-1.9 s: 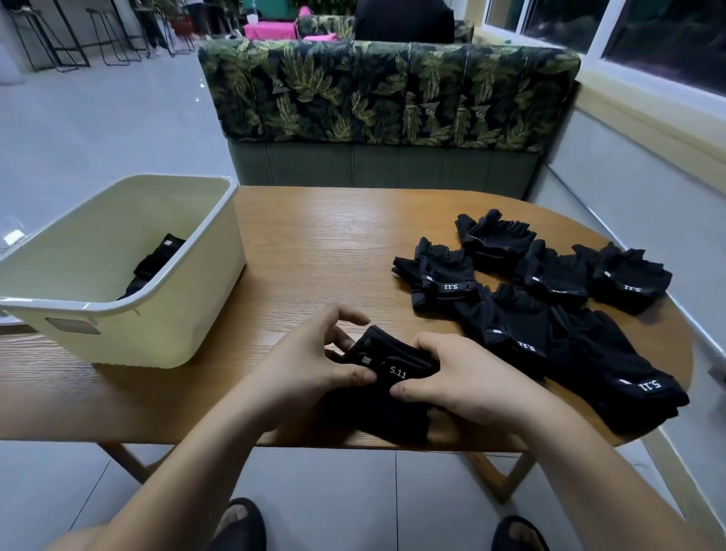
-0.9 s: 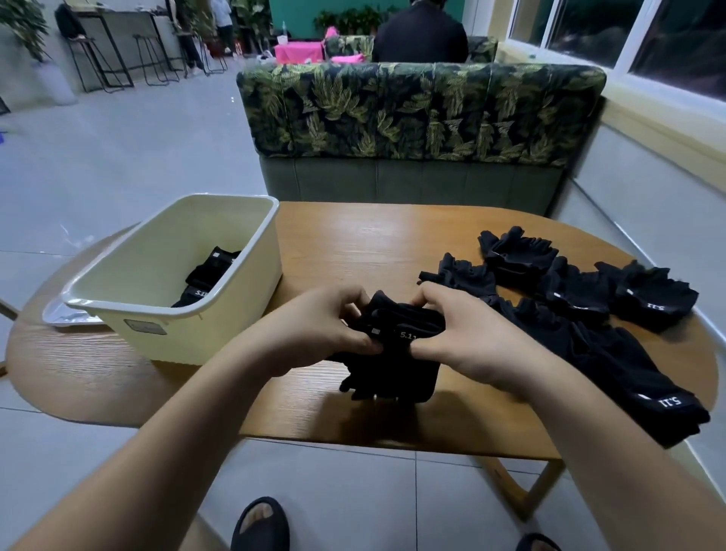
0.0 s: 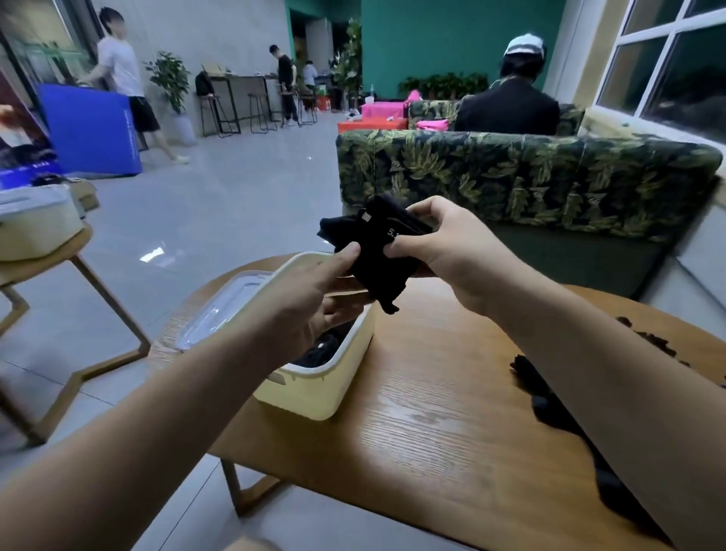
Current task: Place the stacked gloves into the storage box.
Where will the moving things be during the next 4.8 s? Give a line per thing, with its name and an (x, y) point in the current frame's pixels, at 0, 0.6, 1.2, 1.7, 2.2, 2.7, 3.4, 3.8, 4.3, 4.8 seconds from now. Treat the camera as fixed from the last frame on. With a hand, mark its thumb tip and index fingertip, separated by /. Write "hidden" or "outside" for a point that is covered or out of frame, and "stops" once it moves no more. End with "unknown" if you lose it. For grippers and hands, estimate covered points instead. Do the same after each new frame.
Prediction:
black fingerless glove stack: (378, 248) (332, 254) (321, 296) (338, 314) (339, 311) (332, 309) (322, 306) stops
black fingerless glove stack: (579, 426) (579, 426) (579, 426) (579, 426) (579, 426) (579, 426) (667, 473) (607, 504) (537, 505) (551, 515)
left hand: (357, 249)/(371, 270) (328, 247)/(328, 248) (331, 286)/(333, 289) (338, 298)/(343, 297) (330, 293)/(349, 294) (434, 303)/(450, 302) (543, 453)/(554, 449) outside/(585, 512) outside/(521, 523) (515, 493)/(512, 462)
right hand: (387, 252)/(401, 222) (336, 266)/(342, 252) (349, 273)/(352, 257) (358, 278)/(354, 263) (379, 268)/(368, 259) (479, 346)/(473, 335) (617, 479)/(635, 463) (563, 548)/(567, 513) outside/(528, 526) (553, 494)/(549, 483)

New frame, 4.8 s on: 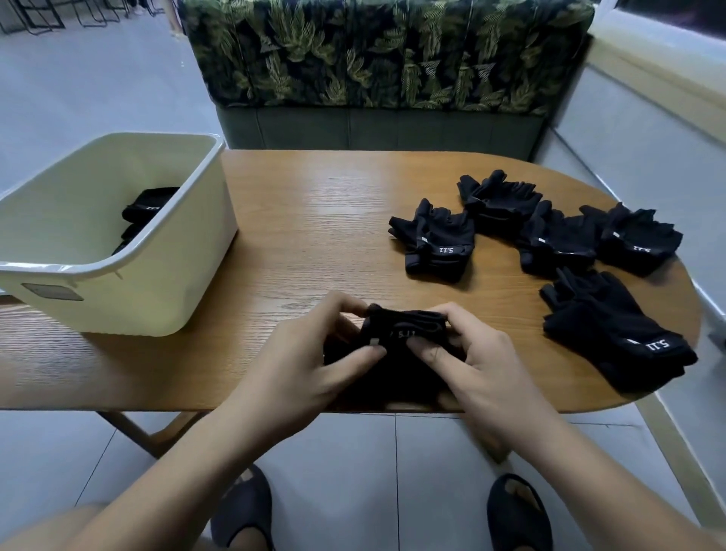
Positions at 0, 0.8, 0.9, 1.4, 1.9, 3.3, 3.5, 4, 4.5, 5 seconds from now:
black fingerless glove stack: (395, 354) (382, 355) (381, 360) (374, 354) (223, 176) (133, 246) (137, 257) (107, 242) stops
left hand: (378, 349)/(373, 319) (374, 357)/(338, 349) (374, 366)/(333, 356) (351, 366)/(331, 347) (216, 195)/(197, 176) (114, 242)/(142, 229) (131, 247)/(156, 239) (110, 161)/(123, 166) (318, 209)/(325, 210) (401, 292)/(404, 282)
right hand: (417, 340)/(413, 331) (387, 335)/(401, 307) (386, 341)/(400, 310) (387, 358)/(402, 340) (264, 189)/(285, 165) (161, 188)/(148, 208) (158, 173)/(143, 191) (201, 130)/(179, 130) (401, 218)/(389, 211) (439, 272)/(463, 238)

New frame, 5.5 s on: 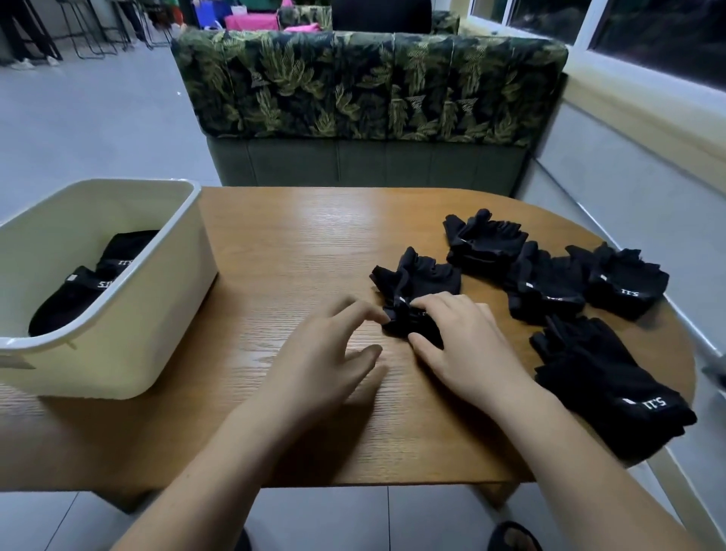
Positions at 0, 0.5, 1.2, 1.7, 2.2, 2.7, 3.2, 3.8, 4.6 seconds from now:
black fingerless glove stack: (415, 295) (383, 354) (377, 368) (372, 373) (374, 375) (353, 362) (178, 179) (54, 142) (139, 215)
left hand: (378, 351)/(386, 324) (361, 402)/(371, 367) (350, 377)/(352, 370) (357, 360)/(349, 354) (359, 378)/(336, 367) (331, 353)/(311, 341) (119, 157)/(109, 148) outside (116, 215)/(110, 206)
right hand: (412, 332)/(411, 301) (397, 408)/(386, 371) (407, 389)/(399, 366) (390, 349)/(405, 347) (385, 350)/(419, 366) (381, 335)/(398, 331) (204, 136)/(235, 124) (80, 182)/(3, 37) (105, 183)/(102, 152)

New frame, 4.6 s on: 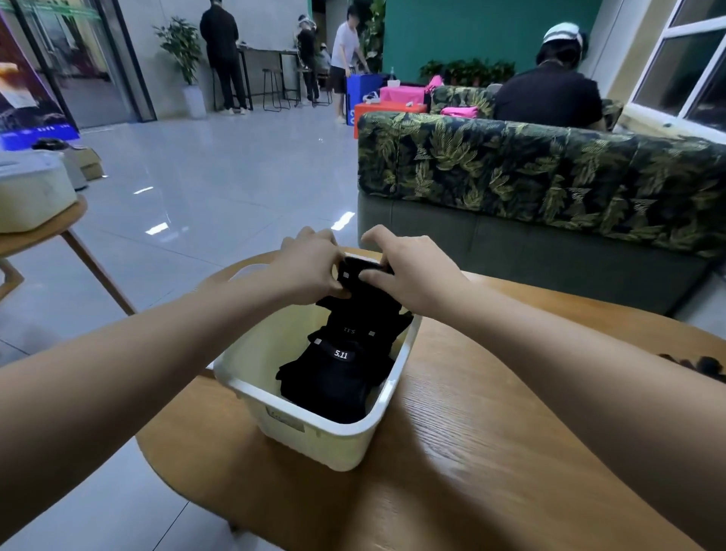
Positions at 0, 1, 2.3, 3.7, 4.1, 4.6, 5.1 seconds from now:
black fingerless glove stack: (363, 290) (362, 309) (342, 300) stops
black fingerless glove stack: hidden hidden hidden outside (648, 536) (648, 550) outside
left hand: (352, 290)/(346, 279) (342, 297)/(350, 280) (493, 350)/(505, 343) outside/(636, 549) outside/(601, 541) (539, 493)/(544, 487) outside
right hand: (364, 269)/(367, 242) (378, 280)/(377, 276) (576, 368)/(557, 360) outside (641, 530)/(632, 491) outside/(658, 549) outside

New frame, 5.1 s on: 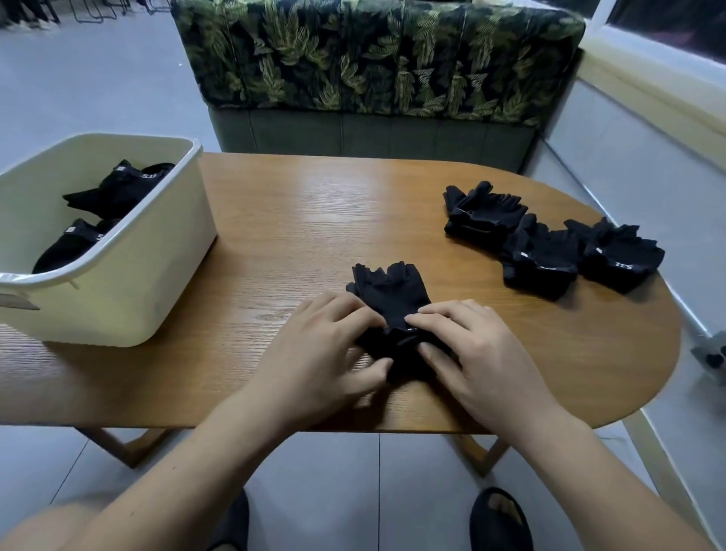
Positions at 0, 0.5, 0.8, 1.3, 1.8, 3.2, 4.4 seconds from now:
black fingerless glove stack: (392, 318) (403, 312) (401, 317) (413, 309) (411, 318) (405, 328) (408, 331)
left hand: (388, 360)/(381, 330) (369, 337)/(362, 303) (354, 322)/(363, 312) (367, 297)/(353, 295) (368, 322)/(372, 298) (405, 386)/(391, 347) (382, 320)/(380, 322)
right hand: (428, 344)/(416, 321) (442, 340)/(442, 324) (430, 352)/(420, 320) (446, 322)/(448, 330) (439, 332)/(447, 330) (409, 382)/(408, 329) (423, 324)/(433, 330)

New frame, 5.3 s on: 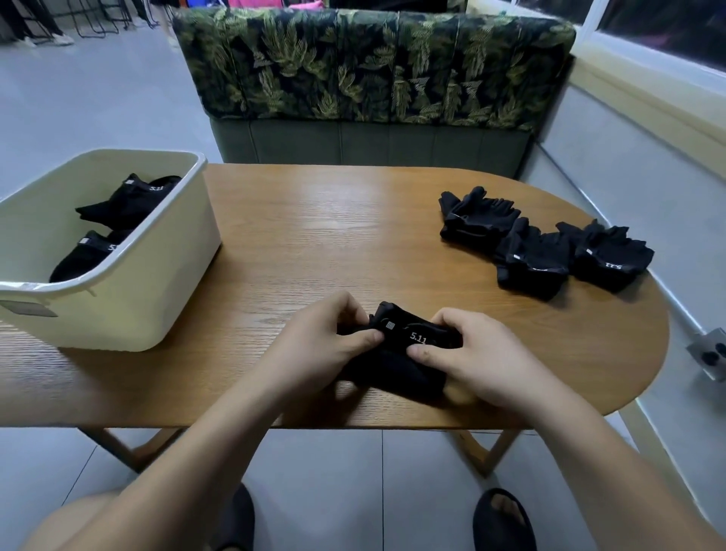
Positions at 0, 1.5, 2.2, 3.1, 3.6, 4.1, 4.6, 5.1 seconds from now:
black fingerless glove stack: (399, 353) (83, 250) (62, 236) (105, 227) stops
black fingerless glove stack: (532, 261) (532, 261) (532, 261) (532, 261) (528, 259) (481, 297) (405, 320) (395, 330)
left hand: (378, 337)/(363, 331) (70, 239)/(48, 211) (75, 202)/(88, 200) (360, 273)/(358, 270) (391, 314)/(389, 308) (407, 343)/(407, 308) (397, 370)/(393, 337) (375, 341)/(373, 333)
right hand: (411, 350)/(430, 345) (115, 215)/(132, 221) (122, 179)/(129, 164) (455, 256)/(455, 246) (512, 281)/(523, 257) (466, 327)/(468, 302) (407, 366)/(396, 333) (403, 381)/(403, 319)

